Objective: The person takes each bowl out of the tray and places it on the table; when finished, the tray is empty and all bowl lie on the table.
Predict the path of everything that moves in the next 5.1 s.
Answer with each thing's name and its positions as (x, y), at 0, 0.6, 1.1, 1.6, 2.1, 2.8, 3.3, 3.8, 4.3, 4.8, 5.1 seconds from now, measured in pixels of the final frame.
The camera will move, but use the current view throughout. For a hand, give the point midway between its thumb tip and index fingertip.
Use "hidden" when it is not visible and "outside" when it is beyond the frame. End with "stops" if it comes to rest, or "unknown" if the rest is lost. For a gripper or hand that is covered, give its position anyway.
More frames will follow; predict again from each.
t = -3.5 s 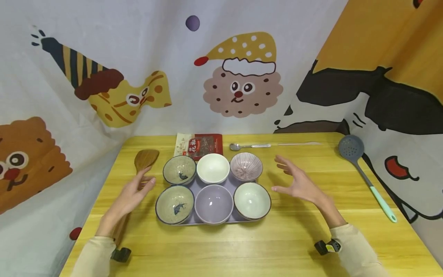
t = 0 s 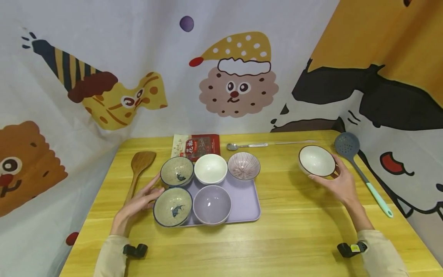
white bowl with dark rim: (317, 162) (329, 158) (333, 154) (330, 152) (331, 149) (326, 150) stops
right hand: (323, 165) (336, 161) (340, 156) (338, 153) (338, 151) (334, 152) (333, 149) (290, 158) (256, 167) (248, 167) (248, 166)

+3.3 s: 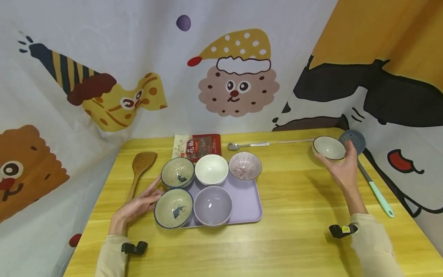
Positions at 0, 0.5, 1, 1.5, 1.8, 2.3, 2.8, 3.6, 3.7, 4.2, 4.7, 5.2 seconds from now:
pink striped bowl: (245, 166) (245, 166) (245, 166) (244, 166) (245, 166) (264, 166) (301, 169) (341, 177) (344, 178) (348, 182) stops
right hand: (336, 147) (292, 157) (257, 167) (249, 168) (249, 167) (268, 167) (306, 170) (348, 179) (351, 180) (357, 184) (358, 174) (306, 159)

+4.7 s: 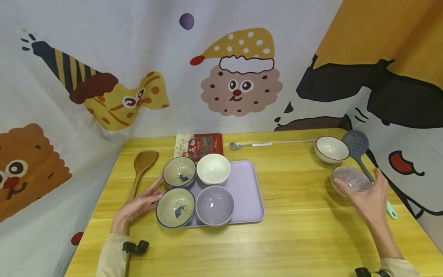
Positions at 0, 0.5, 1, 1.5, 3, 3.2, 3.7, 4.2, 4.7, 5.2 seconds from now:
plain white bowl: (213, 169) (213, 169) (213, 169) (213, 169) (213, 168) (214, 167) (232, 157) (261, 151) (285, 149) (298, 150)
right hand: (360, 175) (309, 159) (271, 164) (241, 179) (216, 167) (216, 166) (236, 157) (264, 152) (290, 150) (304, 150)

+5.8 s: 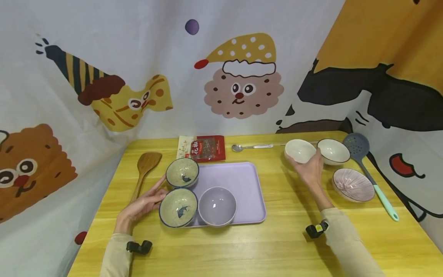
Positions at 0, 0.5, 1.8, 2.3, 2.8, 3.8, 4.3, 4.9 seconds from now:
purple bowl: (217, 206) (217, 206) (217, 206) (217, 207) (227, 201) (286, 185) (300, 187) (304, 189)
beige bowl with blue fish: (182, 173) (182, 173) (182, 173) (182, 173) (182, 173) (188, 173) (188, 173) (193, 175)
left hand: (165, 186) (165, 186) (164, 186) (164, 186) (165, 186) (171, 187) (174, 180) (177, 181)
right hand: (306, 152) (302, 149) (222, 205) (222, 208) (231, 203) (292, 188) (306, 189) (309, 190)

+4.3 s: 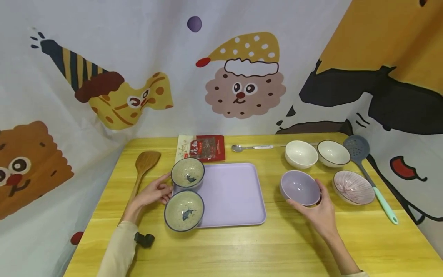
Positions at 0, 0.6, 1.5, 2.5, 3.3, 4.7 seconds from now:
purple bowl: (300, 189) (304, 190) (313, 186) stops
beige bowl with blue fish: (188, 173) (193, 175) (196, 176) (196, 176) (196, 176) (207, 172)
right hand: (307, 191) (310, 192) (319, 188) (315, 180) (229, 164) (212, 172)

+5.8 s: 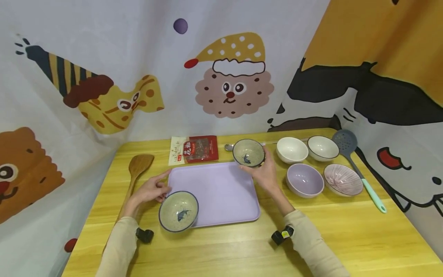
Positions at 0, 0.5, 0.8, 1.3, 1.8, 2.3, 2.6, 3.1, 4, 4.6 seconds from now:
beige bowl with blue fish: (248, 153) (257, 153) stops
beige bowl with blue fish: (179, 212) (179, 212) (179, 212) (179, 212) (179, 212) (179, 212) (179, 212) (179, 212) (187, 197) (224, 178)
right hand: (253, 156) (262, 157) (263, 156) (264, 157) (249, 156) (211, 167) (189, 186) (177, 211) (191, 198) (228, 180)

